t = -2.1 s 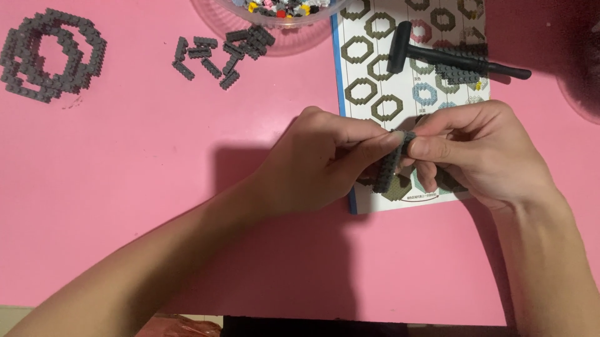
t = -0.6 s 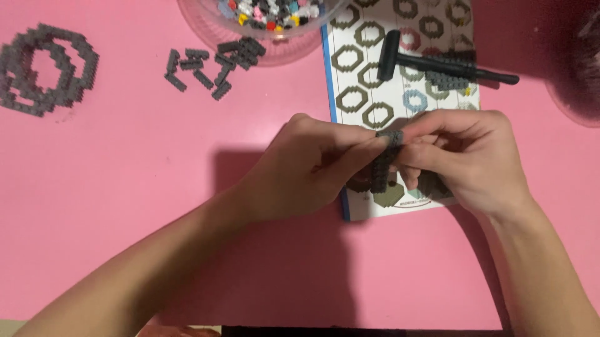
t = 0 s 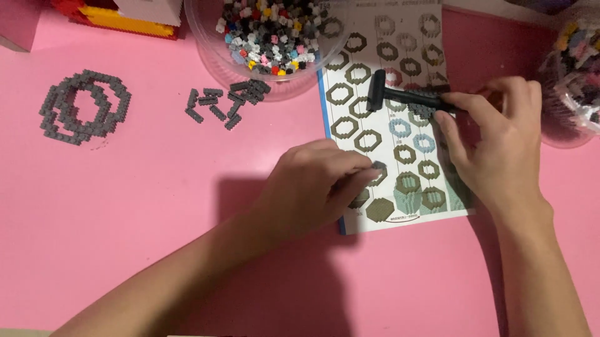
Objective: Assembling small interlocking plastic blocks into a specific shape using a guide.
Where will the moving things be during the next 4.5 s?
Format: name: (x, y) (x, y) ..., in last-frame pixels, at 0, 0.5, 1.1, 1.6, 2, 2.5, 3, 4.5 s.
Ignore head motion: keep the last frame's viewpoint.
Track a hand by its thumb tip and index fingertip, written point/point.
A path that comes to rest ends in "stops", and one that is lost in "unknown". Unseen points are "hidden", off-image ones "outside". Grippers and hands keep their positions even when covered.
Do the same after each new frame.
black plastic toy hammer: (412, 98) (444, 170) (452, 167) (390, 97) (384, 101) stops
dark gray block assembly: (368, 181) (364, 177) (363, 177) (361, 187) (369, 199) (379, 213) (362, 138) (364, 141)
small dark gray brick: (232, 122) (232, 122) (232, 122) (232, 122) (232, 118) (231, 112) (402, 145) (374, 146)
left hand: (375, 173)/(357, 185) (367, 200)/(368, 153) (366, 200)/(371, 156) (355, 189)/(360, 176) (349, 189)/(358, 186) (348, 212)/(384, 206) (361, 147)/(356, 132) (360, 162)/(350, 161)
right hand: (441, 110)/(450, 95) (482, 98)/(465, 139) (491, 93)/(478, 141) (423, 110)/(437, 101) (238, 142)/(241, 145) (253, 120)/(250, 114) (406, 154)/(404, 143) (382, 145)/(377, 154)

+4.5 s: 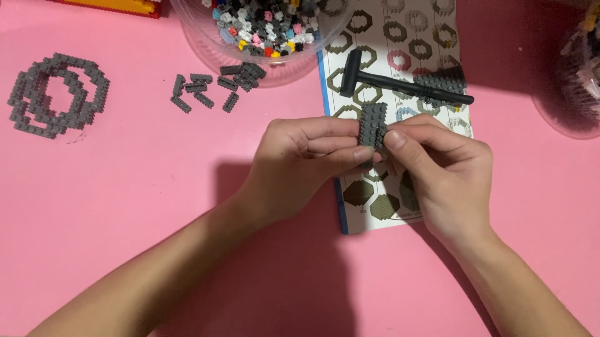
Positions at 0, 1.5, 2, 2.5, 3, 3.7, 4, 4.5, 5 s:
left hand: (367, 156)/(355, 154) (365, 154)/(374, 137) (364, 153)/(375, 139) (366, 154)/(374, 141) (365, 154)/(374, 140) (367, 154)/(381, 136) (366, 153)/(380, 137) (367, 155)/(381, 146) (368, 154)/(382, 146)
right hand: (390, 136)/(384, 145) (383, 149)/(388, 149) (384, 148)/(389, 150) (384, 146)/(389, 147) (385, 146)/(390, 146) stops

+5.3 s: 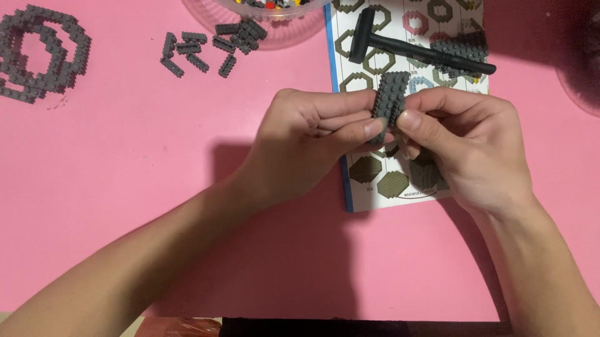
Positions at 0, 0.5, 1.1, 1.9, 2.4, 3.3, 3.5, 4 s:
dark gray block assembly: (388, 105) (386, 102) (387, 102) (388, 107) (384, 101) (374, 109) stops
small dark gray brick: (397, 110) (394, 110) (393, 114) (392, 116) (394, 106) (383, 112) stops
left hand: (379, 128)/(388, 135) (379, 123)/(370, 140) (376, 124)/(337, 145) (373, 128)/(370, 137) (380, 127)/(377, 116) (371, 97)/(370, 115) (371, 101)/(370, 113) (368, 103)/(365, 119)
right hand: (400, 116)/(400, 119) (397, 115)/(398, 119) (394, 121)/(396, 118) (393, 118)/(398, 122) (397, 115)/(403, 108) (387, 112)/(391, 114) (388, 113)/(390, 112) (387, 112)/(387, 122)

